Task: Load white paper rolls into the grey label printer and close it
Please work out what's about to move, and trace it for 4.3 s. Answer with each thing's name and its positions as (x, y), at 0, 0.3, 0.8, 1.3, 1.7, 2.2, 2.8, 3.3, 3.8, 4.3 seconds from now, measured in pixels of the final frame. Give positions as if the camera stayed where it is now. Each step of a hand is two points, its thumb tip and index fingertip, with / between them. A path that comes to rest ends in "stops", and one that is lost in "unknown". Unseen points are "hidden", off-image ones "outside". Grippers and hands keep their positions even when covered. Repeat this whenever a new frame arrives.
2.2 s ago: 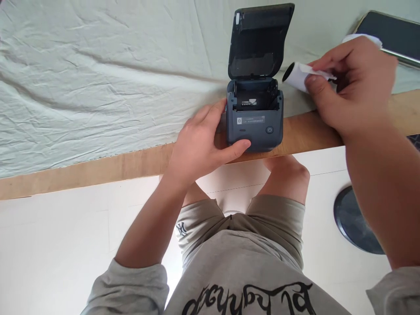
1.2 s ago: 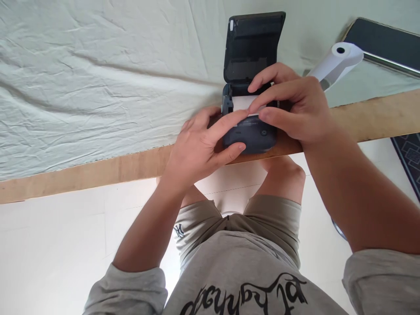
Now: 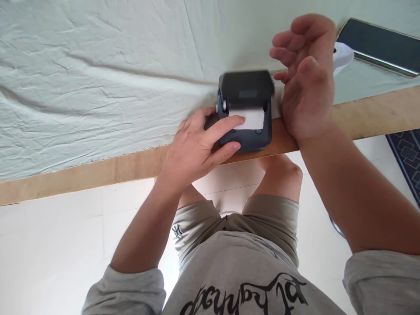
grey label printer: (245, 116) (244, 115) (244, 115) (242, 117) (239, 113) stops
thin white paper roll with wide black core: (245, 114) hidden hidden hidden hidden hidden (236, 104) (235, 106) (300, 71) (275, 83)
left hand: (234, 142)/(238, 121) (236, 142)/(235, 103) (237, 152)/(223, 98) (235, 157)/(221, 106) (232, 154)/(217, 103) (233, 154)/(219, 105) (231, 141)/(211, 102) (230, 141)/(212, 104) stops

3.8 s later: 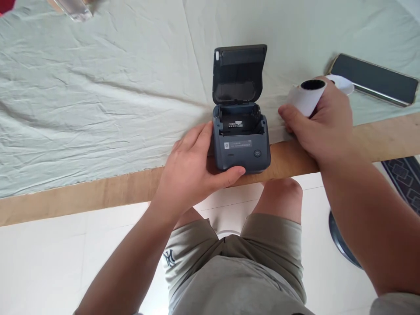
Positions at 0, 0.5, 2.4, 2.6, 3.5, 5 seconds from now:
thin white paper roll with wide black core: (304, 100) (279, 108) hidden hidden (285, 105) (285, 105)
thick white paper roll with narrow core: (339, 84) (339, 84) hidden (252, 106) (242, 131) hidden
left hand: (234, 165)/(214, 124) (236, 165)/(217, 126) (237, 166)/(218, 122) (237, 166)/(217, 123) (239, 165)/(237, 139) (238, 165)/(234, 126)
right hand: (284, 104)/(291, 103) (270, 121)/(280, 98) unknown

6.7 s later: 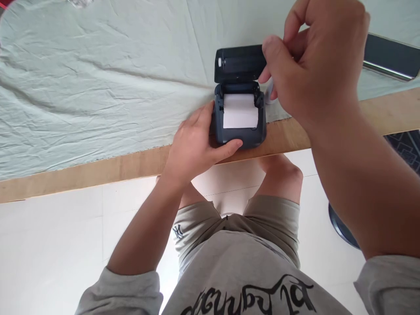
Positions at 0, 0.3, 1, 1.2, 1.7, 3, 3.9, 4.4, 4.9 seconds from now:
thin white paper roll with wide black core: (281, 82) (281, 82) (281, 82) (281, 82) (281, 82) (276, 87) (247, 80) (241, 102) (240, 109)
thick white paper roll with narrow core: (240, 106) (240, 106) (351, 52) (343, 55) (330, 73) stops
left hand: (238, 141)/(220, 102) (239, 141)/(220, 102) (236, 142)/(220, 103) (236, 142)/(220, 102) (239, 142)/(224, 104) (240, 142)/(222, 103) (242, 141)/(223, 104) (237, 142)/(231, 99) (236, 141)/(237, 122)
right hand: (268, 44)/(276, 45) (246, 100)/(246, 86) (331, 40)/(327, 52) (304, 81)/(325, 66) (279, 95)/(297, 57) (270, 106)/(264, 70) (250, 96)/(250, 75) (244, 108)/(245, 109) (263, 68)/(268, 27)

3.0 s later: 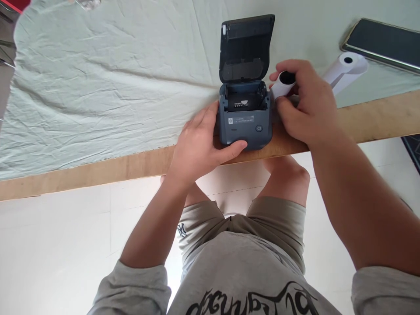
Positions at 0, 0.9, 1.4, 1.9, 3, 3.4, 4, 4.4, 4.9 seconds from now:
thin white paper roll with wide black core: (282, 86) (252, 79) (246, 102) (245, 109) hidden hidden hidden (243, 103) (242, 102)
left hand: (244, 142)/(226, 103) (246, 142)/(227, 103) (241, 143)/(235, 99) (240, 142)/(241, 122) (240, 153)/(225, 100) (241, 153)/(228, 104) (242, 139)/(228, 104) (243, 138)/(223, 103) (243, 139)/(224, 103)
right hand: (276, 105)/(270, 67) (255, 95)/(256, 74) (249, 108)/(250, 110) (269, 67)/(275, 23) (266, 77)/(261, 82) (263, 73)/(259, 81) (251, 94)/(260, 72) (267, 53)/(265, 39) (250, 99)/(237, 81)

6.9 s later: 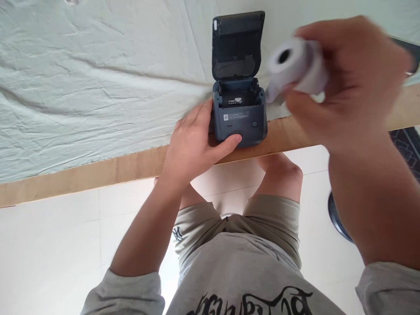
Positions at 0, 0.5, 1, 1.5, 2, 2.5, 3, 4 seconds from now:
thick white paper roll with narrow core: (297, 66) (236, 78) (240, 84) (235, 103) (239, 93) (235, 102) (241, 105) hidden
left hand: (238, 137)/(220, 102) (239, 137)/(218, 103) (239, 137)/(220, 103) (238, 135)/(234, 107) (238, 137)/(229, 107) (236, 137)/(233, 109) (234, 136)/(232, 120) (237, 138)/(228, 100)
right hand: (283, 94)/(276, 50) (249, 87)/(225, 51) (252, 90)/(235, 75) (243, 102)/(239, 113) (243, 100)/(245, 110) (252, 111)/(243, 114) (261, 82)/(254, 62) (257, 113)/(246, 90)

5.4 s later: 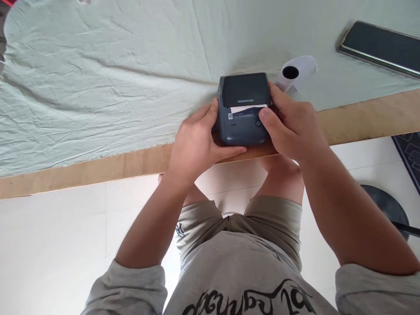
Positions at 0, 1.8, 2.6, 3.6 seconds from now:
thin white paper roll with wide black core: (286, 79) (286, 79) (286, 79) (283, 87)
thick white paper roll with narrow core: hidden (362, 26) (319, 70) (329, 60)
left hand: (240, 150)/(226, 104) (239, 137)/(223, 103) stops
right hand: (259, 112)/(257, 84) (350, 27)/outside (300, 84)/(320, 56) (274, 106)/(279, 66)

